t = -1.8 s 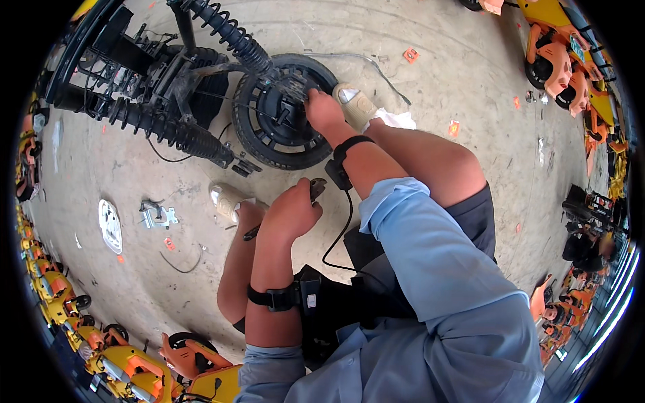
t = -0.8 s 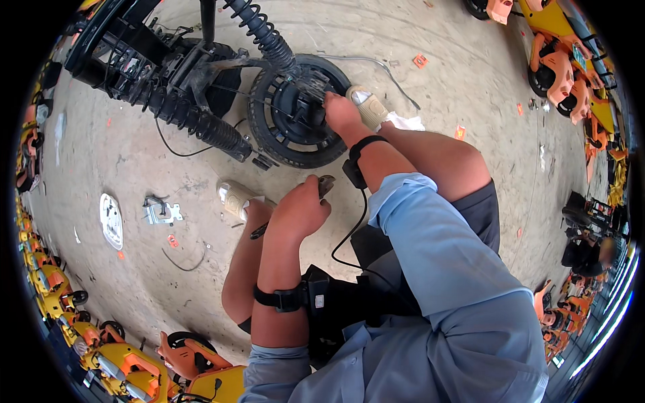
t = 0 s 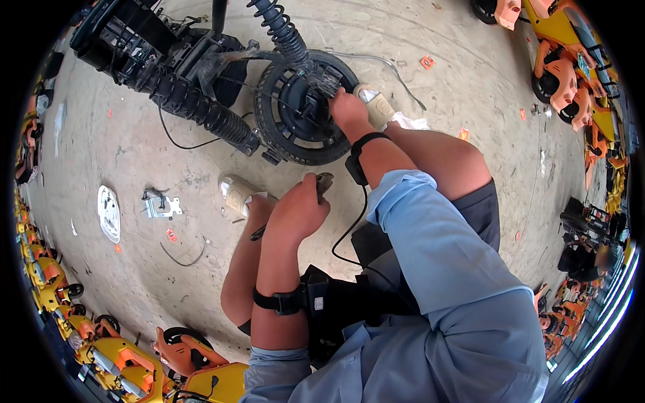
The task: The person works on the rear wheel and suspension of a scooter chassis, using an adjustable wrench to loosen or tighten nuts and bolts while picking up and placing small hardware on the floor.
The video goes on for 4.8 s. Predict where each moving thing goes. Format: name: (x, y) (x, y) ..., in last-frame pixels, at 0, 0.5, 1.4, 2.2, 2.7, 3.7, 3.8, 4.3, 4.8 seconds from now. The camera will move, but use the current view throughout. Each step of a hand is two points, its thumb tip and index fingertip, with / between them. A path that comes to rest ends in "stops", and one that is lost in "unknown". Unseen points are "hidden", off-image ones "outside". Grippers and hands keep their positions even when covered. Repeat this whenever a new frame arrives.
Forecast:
left hand: (320, 201)/(311, 186) (309, 196)/(301, 180) (320, 193)/(312, 178) (324, 197)/(312, 184) (324, 195)/(312, 183) (324, 196)/(314, 187) (326, 195)/(316, 186) (331, 193)/(323, 180) (335, 189)/(325, 176)
right hand: (330, 100)/(341, 99) (331, 95)/(339, 101) (332, 102)/(335, 100) (330, 105)/(338, 102) (335, 96)/(342, 104) (328, 103)/(338, 100) (328, 102)/(340, 100) (342, 107)/(335, 104) (336, 102)/(342, 102)

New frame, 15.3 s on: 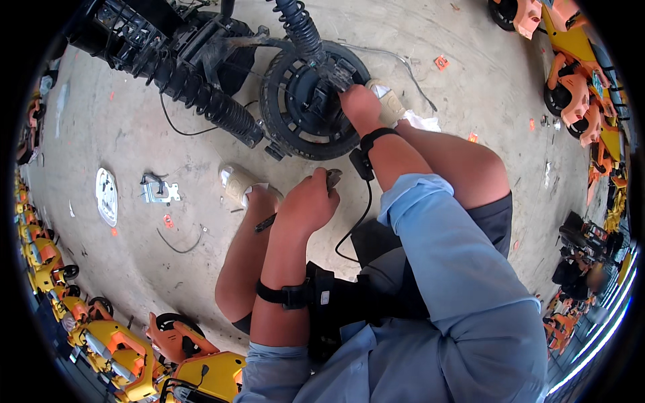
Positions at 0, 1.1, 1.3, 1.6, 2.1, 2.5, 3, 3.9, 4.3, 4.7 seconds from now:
adjustable wrench with black handle: (300, 200) (314, 204) (315, 204) (311, 203) (309, 203) (304, 199) (303, 196) (307, 204) (315, 198) (316, 193)
left hand: (331, 191)/(321, 180) (345, 196)/(337, 184) (346, 197)/(339, 185) (343, 196)/(336, 183) (340, 195)/(330, 186) (336, 190)/(325, 178) (336, 187)/(326, 173) (349, 192)/(344, 181) (355, 181)/(345, 170) (361, 178)/(350, 165)
right hand: (342, 89)/(351, 96) (347, 97)/(353, 100) (345, 104)/(349, 100) (339, 113)/(343, 106) (341, 103)/(347, 97) (343, 101)/(345, 95) (344, 101)/(349, 95) (343, 94)/(363, 95) (343, 84)/(369, 87) (345, 80)/(360, 75)

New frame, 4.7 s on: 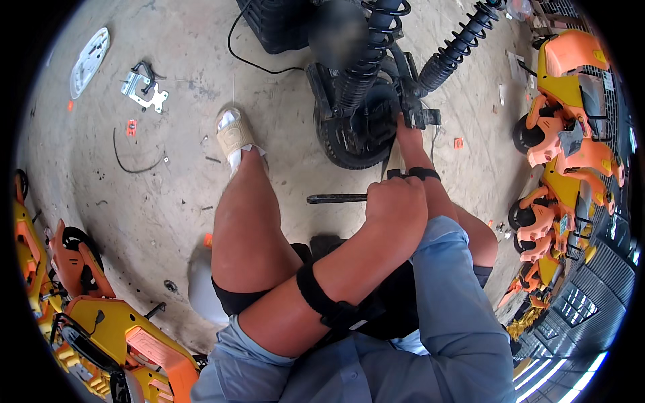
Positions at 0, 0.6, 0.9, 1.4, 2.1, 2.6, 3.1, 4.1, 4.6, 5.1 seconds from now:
adjustable wrench with black handle: (357, 197) (364, 195) (355, 195) (339, 190) (336, 191) (329, 183) (322, 174) (335, 184) (322, 201) (311, 198)
left hand: (407, 208)/(405, 194) (405, 206)/(402, 192) (388, 205)/(386, 191) (371, 202)/(367, 187) (371, 201)/(365, 185) (368, 189)/(361, 173) (364, 181)/(357, 164) (367, 193)/(361, 180) (360, 207)/(352, 193) (352, 202)/(341, 188)
right hand: (399, 112)/(407, 115) (398, 119)/(402, 124) (394, 114)/(398, 120) (388, 113)/(390, 119) (382, 119)/(385, 125) (388, 117)/(386, 126) (394, 116)/(394, 112) (383, 122)/(381, 123) (383, 126)/(386, 136) (391, 117)/(384, 137)

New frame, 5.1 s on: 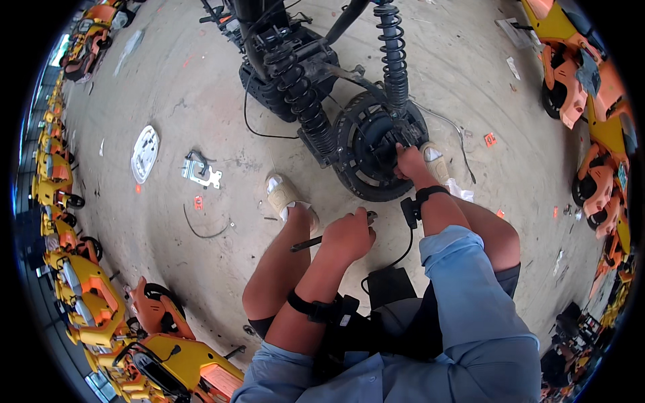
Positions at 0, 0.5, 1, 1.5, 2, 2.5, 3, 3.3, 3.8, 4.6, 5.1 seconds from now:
right hand: (398, 144)/(400, 164) (398, 145)/(394, 161) (396, 143)/(409, 144) (398, 153)/(407, 152) (400, 154)/(408, 157) (400, 155)/(405, 157) (398, 149)/(407, 156) (398, 140)/(399, 159) (399, 154)/(407, 152) (403, 152)/(411, 157) (399, 146)/(407, 153)

